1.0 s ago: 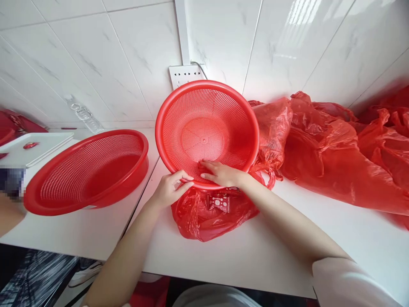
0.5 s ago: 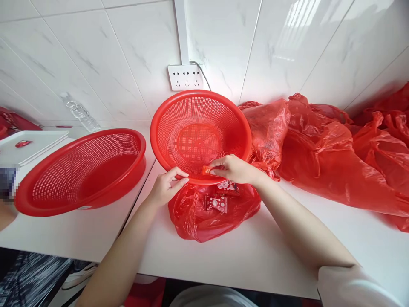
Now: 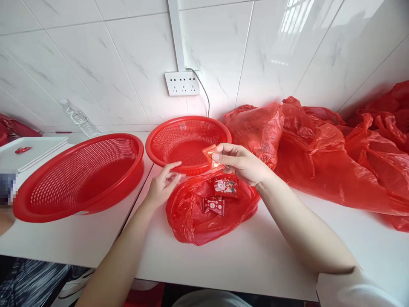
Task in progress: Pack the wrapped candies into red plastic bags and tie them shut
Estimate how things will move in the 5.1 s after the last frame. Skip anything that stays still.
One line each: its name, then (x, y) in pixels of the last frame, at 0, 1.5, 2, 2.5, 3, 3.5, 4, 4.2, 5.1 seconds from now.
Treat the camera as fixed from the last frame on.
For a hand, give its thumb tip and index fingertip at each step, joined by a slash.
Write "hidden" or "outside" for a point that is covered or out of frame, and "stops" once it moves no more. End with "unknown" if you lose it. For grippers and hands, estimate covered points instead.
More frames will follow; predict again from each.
small orange-red candy with gold lettering: (212, 156) (224, 157) (222, 164) (227, 156) (232, 161) (228, 169) (225, 162) (220, 145) (218, 141)
left hand: (180, 176)/(180, 164) (230, 160)/(223, 169) (228, 160)/(221, 171) (227, 155)/(227, 168) (230, 167)/(221, 175) (235, 176)/(226, 183) (229, 161)/(221, 171) (219, 145)/(214, 153) (219, 146)/(219, 142)
right hand: (213, 157)/(214, 158) (233, 151)/(238, 168) (228, 162)/(233, 173) (223, 165)/(221, 174) (226, 173)/(226, 181) (233, 170)/(234, 186) (227, 163)/(220, 177) (227, 149)/(220, 158) (227, 147)/(223, 151)

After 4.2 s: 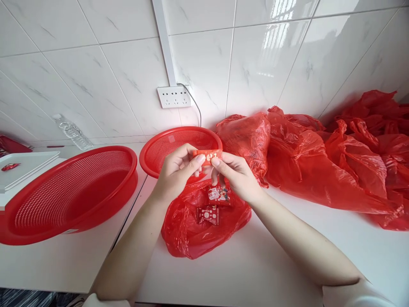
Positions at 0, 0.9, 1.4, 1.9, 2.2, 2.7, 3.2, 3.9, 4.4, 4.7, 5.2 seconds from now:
small orange-red candy with gold lettering: (207, 158) (206, 153) (209, 167) (204, 176) (205, 178) (207, 184) (207, 180) (206, 173) (201, 201) hidden hidden
red candy with white polka dots: (208, 215) (208, 215) (208, 215) (208, 215) (208, 215) (208, 215) (208, 215) (208, 215) (208, 215) (207, 215) (224, 195)
left hand: (205, 158)/(202, 165) (207, 159)/(207, 154) (208, 169)/(209, 167) (206, 178)/(207, 178) (205, 179)/(209, 179) (210, 186)/(209, 186) (213, 186)/(208, 182) (209, 171)/(196, 183) (196, 165)/(193, 175) (202, 176)/(188, 186) (211, 174)/(203, 184)
right hand: (213, 162)/(208, 170) (214, 159)/(212, 162) (213, 171)/(212, 168) (212, 184)/(209, 178) (213, 184)/(209, 181) (209, 191)/(209, 185) (212, 186)/(213, 181) (211, 180)/(214, 172) (213, 191)/(199, 191) (208, 216)/(204, 214) (228, 192)/(221, 182)

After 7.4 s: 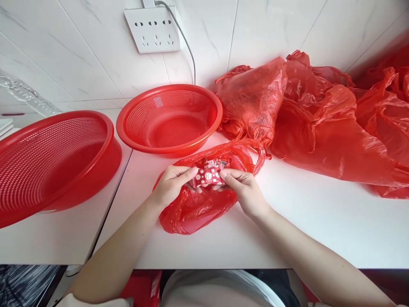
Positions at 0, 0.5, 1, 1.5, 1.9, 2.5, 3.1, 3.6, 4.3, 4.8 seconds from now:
red candy with white polka dots: (208, 176) (191, 197) stops
red candy packet with cartoon print: (218, 164) (215, 166) (209, 170) (207, 163) (210, 164) (210, 165) (212, 170) (211, 176) (213, 170) (215, 168)
left hand: (199, 168)/(199, 185) (178, 160)/(181, 167) unknown
right hand: (221, 172)/(212, 179) (213, 183)/(208, 175) (222, 177)/(213, 169) (229, 169)/(212, 182) (217, 181)/(212, 189) (218, 181)/(214, 188) (213, 189)/(212, 187) (210, 197)/(212, 195) (223, 181)/(220, 179) (231, 173)/(226, 176)

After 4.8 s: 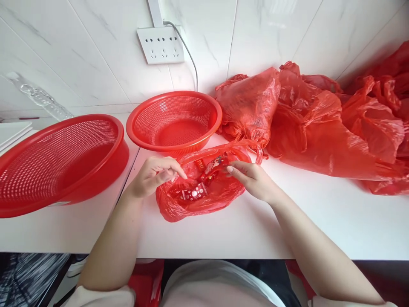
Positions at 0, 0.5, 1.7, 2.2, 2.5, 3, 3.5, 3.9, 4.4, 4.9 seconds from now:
red plastic bag with candies: (204, 185) (199, 197) (198, 182) (201, 165) (211, 163) (226, 140) (217, 141) (224, 148) (216, 152) (208, 141)
left hand: (169, 173)/(186, 179) (144, 261)/(169, 238) (144, 157)/(156, 157) (87, 58)/(117, 43) (143, 148)/(140, 132) (67, 39)/outside unknown
right hand: (230, 168)/(225, 172) (208, 195)/(198, 193) (249, 137)/(261, 142) (314, 41)/outside (306, 50)/(289, 44) (395, 21)/outside (315, 59)/outside (293, 93)/(289, 89) (259, 118)/(263, 112) (249, 77)/(242, 105)

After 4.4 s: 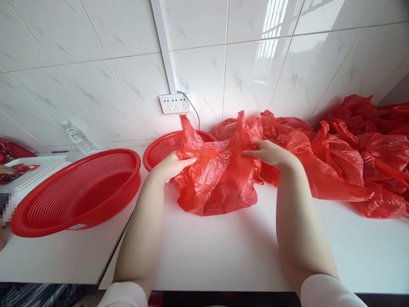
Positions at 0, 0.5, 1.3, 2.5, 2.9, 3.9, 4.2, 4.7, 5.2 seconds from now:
red plastic bag with candies: (217, 177) (210, 169) (207, 194) (198, 184) (203, 185) (225, 187) (223, 185) (217, 191) (219, 181)
left hand: (198, 158)/(197, 153) (179, 134)/(188, 144) (203, 146)/(205, 172) (205, 159)/(210, 150) (209, 174)/(216, 170) (213, 154)/(216, 152) (219, 163)/(220, 161) (211, 154)/(214, 173) (202, 154)/(191, 170)
right hand: (247, 152)/(250, 147) (234, 129)/(233, 144) (216, 169)/(205, 150) (230, 176)/(220, 172) (219, 172)/(202, 154) (222, 159)/(220, 156) (226, 153)/(221, 154) (227, 146)/(221, 138) (249, 152)/(250, 156)

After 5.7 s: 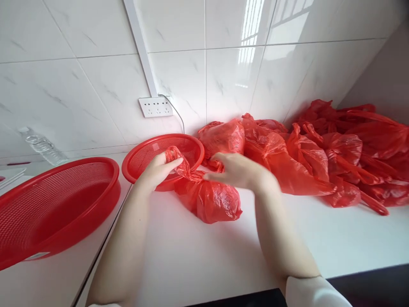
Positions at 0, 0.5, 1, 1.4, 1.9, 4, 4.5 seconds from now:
red plastic bag with candies: (210, 196) (291, 176) (361, 132) (340, 134) stops
empty red plastic bag: hidden hidden (302, 151) (305, 151) (298, 137) (193, 196) (188, 201)
left hand: (184, 158)/(182, 161) (182, 165)/(179, 170) (182, 174)/(183, 175) (178, 175)/(181, 177) (181, 176)/(180, 180) unknown
right hand: (206, 178)/(213, 169) (264, 159)/(253, 149) (335, 141)/(347, 127) (312, 140)/(316, 142) (309, 128)/(309, 129) (217, 199)/(212, 196) unknown

